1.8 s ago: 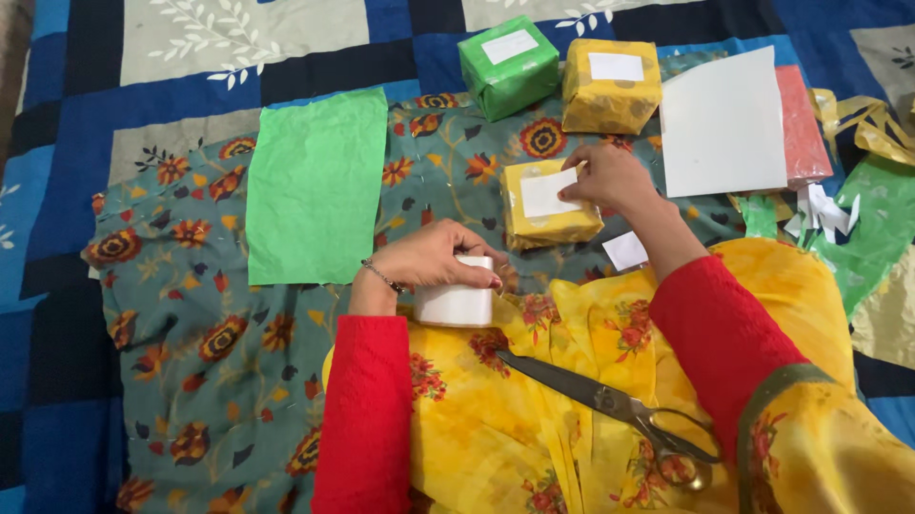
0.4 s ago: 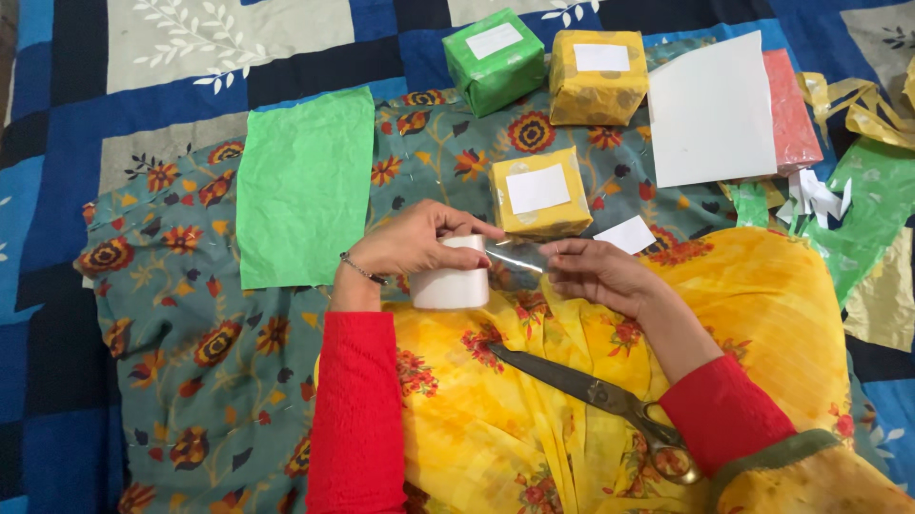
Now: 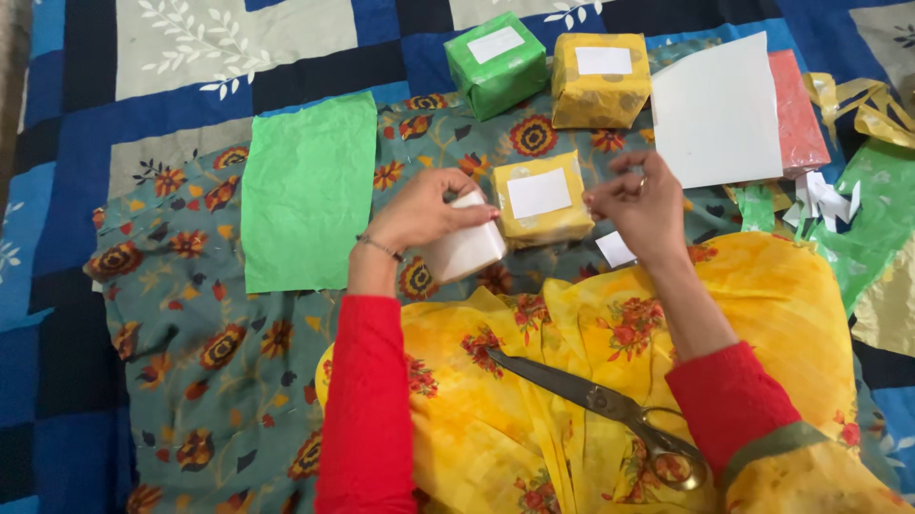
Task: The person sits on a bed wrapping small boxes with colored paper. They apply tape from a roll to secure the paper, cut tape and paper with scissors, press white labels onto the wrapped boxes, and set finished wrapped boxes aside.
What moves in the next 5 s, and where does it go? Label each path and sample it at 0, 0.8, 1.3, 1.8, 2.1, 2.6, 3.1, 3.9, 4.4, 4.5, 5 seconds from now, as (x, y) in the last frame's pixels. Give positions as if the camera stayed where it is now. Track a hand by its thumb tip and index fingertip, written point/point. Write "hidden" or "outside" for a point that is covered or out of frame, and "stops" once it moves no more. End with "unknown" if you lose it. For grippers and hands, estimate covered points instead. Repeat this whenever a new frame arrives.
roll of clear tape: (465, 246) (466, 234) (468, 230) (470, 233) (473, 233) (474, 228) (482, 224) (489, 236) stops
large metal scissors: (603, 401) (603, 401) (603, 401) (603, 401) (603, 401) (603, 401) (610, 410) (710, 346) (576, 350) (571, 345) (571, 340)
left hand: (493, 217)/(477, 209) (494, 196)/(469, 208) (498, 194)/(475, 202) (501, 191)/(477, 204) (505, 193)/(478, 206) (502, 186)/(479, 197) (504, 187)/(473, 203) (514, 201)/(495, 208) stops
right hand: (592, 194)/(615, 168) (606, 178)/(619, 158) (607, 179)/(620, 156) (604, 186)/(605, 178) (554, 225)/(580, 175) (596, 216)/(624, 185) (688, 457)/(666, 409) (763, 389)/(726, 397) (615, 372)/(597, 408) (606, 366)/(591, 400) (590, 371)/(594, 398)

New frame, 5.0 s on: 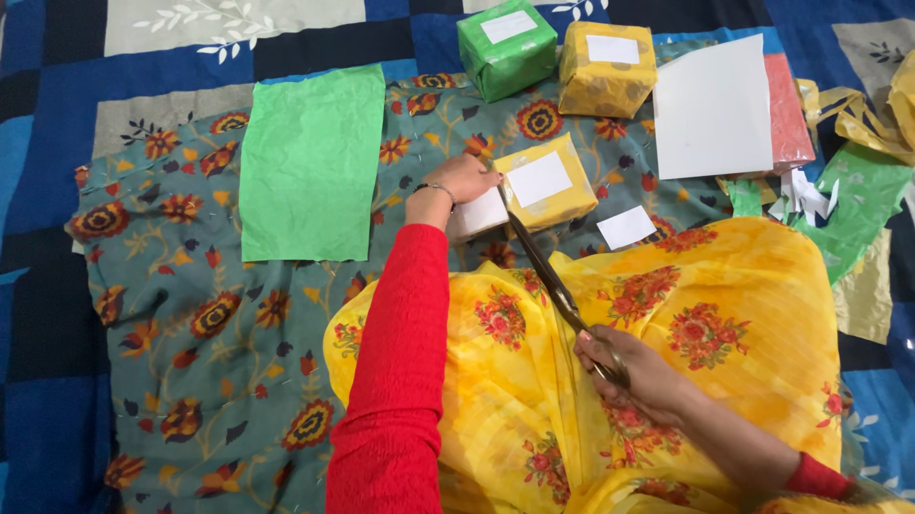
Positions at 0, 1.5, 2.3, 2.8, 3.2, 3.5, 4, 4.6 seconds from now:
roll of clear tape: (479, 214) (457, 224) (465, 216) (464, 217) (462, 218) (463, 220) (435, 224) (419, 185)
yellow wrapped box: (545, 184) (522, 185) (532, 179) (532, 179) (532, 179) (526, 187) (501, 201) (519, 192)
large metal scissors: (565, 303) (503, 151) (559, 297) (556, 286) (587, 288) (553, 121) (488, 143) (627, 136)
small white label: (539, 178) (510, 182) (525, 174) (525, 174) (525, 174) (524, 180) (499, 199) (515, 185)
left hand: (500, 178)/(484, 190) (486, 214)/(476, 203) (490, 206)/(482, 196) (489, 205)/(483, 197) (488, 208)/(480, 199) (487, 215)/(480, 200) (452, 230)/(443, 219) (444, 194)/(405, 155)
right hand: (580, 333)/(582, 361) (509, 202)/(538, 185) (580, 319)/(587, 357) (574, 316)/(583, 348) (624, 322)/(618, 351) (544, 202)/(567, 188) (503, 192)/(526, 172) (586, 187)/(606, 185)

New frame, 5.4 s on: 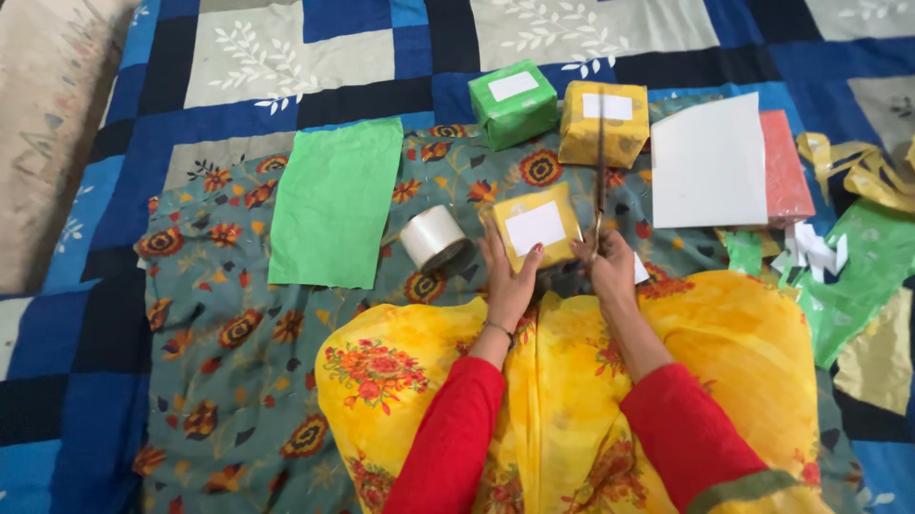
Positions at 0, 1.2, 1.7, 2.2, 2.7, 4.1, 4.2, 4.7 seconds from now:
yellow wrapped box: (538, 228) (441, 94) stops
large metal scissors: (600, 186) (554, 251) stops
red wrapped box: (783, 167) (783, 167) (774, 164) (584, 210) (570, 231) (565, 223) (566, 223) (556, 238)
small white label: (639, 268) (639, 268) (639, 268) (639, 268) (614, 273) (644, 200) (645, 197) (556, 241)
small white label: (535, 227) (437, 77) stops
left hand: (540, 249)/(487, 218) (521, 168)/(513, 131) (564, 231)/(566, 214) (463, 219)/(451, 186) (527, 271)/(515, 205) (511, 259)/(519, 233) (513, 263)/(519, 236) (518, 268)/(507, 215)
right hand: (575, 242)/(584, 237) (622, 221)/(619, 210) (741, 211)/(821, 192) (610, 251)/(627, 186) (634, 267)/(642, 252) (650, 213)/(654, 209) (645, 210)/(647, 203) (563, 244)/(585, 229)

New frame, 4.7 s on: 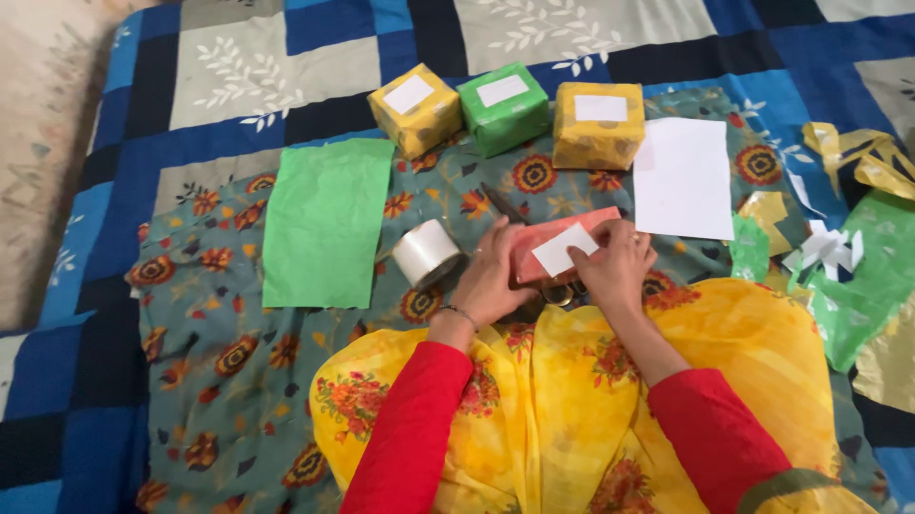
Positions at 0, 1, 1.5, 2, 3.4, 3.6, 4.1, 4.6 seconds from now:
roll of clear tape: (427, 254) (550, 283) (646, 360) (666, 362) (641, 362) (650, 391) (656, 382) (658, 377)
red wrapped box: (565, 247) (622, 262) stops
small white label: (565, 248) (612, 254) stops
left hand: (526, 281)/(510, 226) (503, 304)/(506, 290) (635, 392)/(598, 300) (664, 420)/(633, 337) (628, 409)/(594, 322) (632, 437)/(623, 345) (623, 417)/(588, 304) (632, 439)/(611, 320)
right hand: (573, 252)/(596, 234) (605, 304)/(591, 278) (717, 371)/(658, 293) (751, 396)/(673, 303) (687, 416)/(653, 303) (720, 388)/(656, 302) (681, 453)/(693, 298) (703, 415)/(676, 297)

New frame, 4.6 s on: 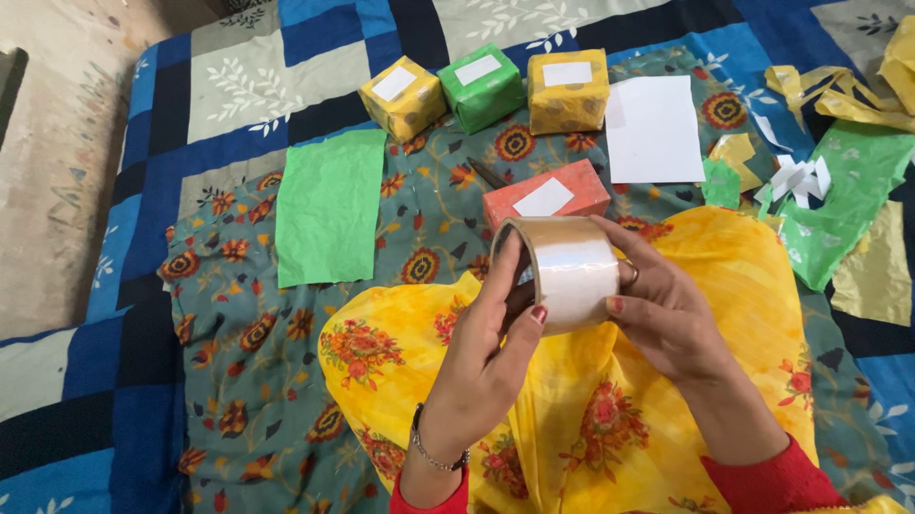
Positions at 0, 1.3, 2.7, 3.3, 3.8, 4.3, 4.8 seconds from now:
roll of clear tape: (560, 273) (564, 283) (523, 288) (538, 269) (532, 280) (543, 281) (553, 276)
left hand: (537, 314)/(516, 230) (538, 302)/(559, 281) (540, 333)/(507, 267) (543, 314)/(507, 247) (548, 329)/(523, 263) (545, 332)/(527, 272) (554, 333)/(536, 271)
right hand: (610, 306)/(591, 225) (579, 329)/(618, 250) (582, 307)/(579, 288) (598, 300)/(606, 283) (595, 308)/(600, 256) (610, 316)/(619, 285) (619, 317)/(637, 292)

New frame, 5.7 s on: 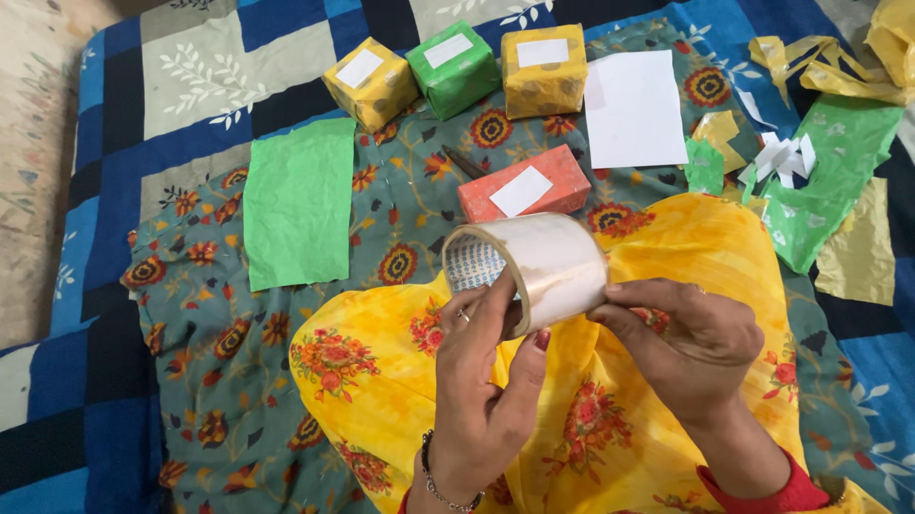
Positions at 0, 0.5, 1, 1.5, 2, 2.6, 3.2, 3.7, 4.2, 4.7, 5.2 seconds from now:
roll of clear tape: (528, 273) (528, 274) (523, 274) (530, 285) (534, 322) (572, 271) (583, 277) stops
left hand: (542, 341)/(517, 272) (547, 331)/(518, 263) (544, 348)/(529, 277) (547, 371)/(557, 301) (538, 343)/(541, 282) (565, 315)/(522, 237) (567, 330)/(535, 235) (568, 333)/(536, 240) (565, 328)/(527, 238) (559, 332)/(506, 241) (553, 329)/(505, 238)
right hand: (604, 311)/(619, 291) (609, 300)/(624, 268) (620, 294)/(616, 279) (621, 309)/(617, 301) (644, 321)/(635, 267) (602, 309)/(594, 258) (605, 321)/(606, 267) (602, 331)/(607, 279) (603, 330)/(605, 273) (603, 324)/(601, 269) (604, 319)/(603, 269)

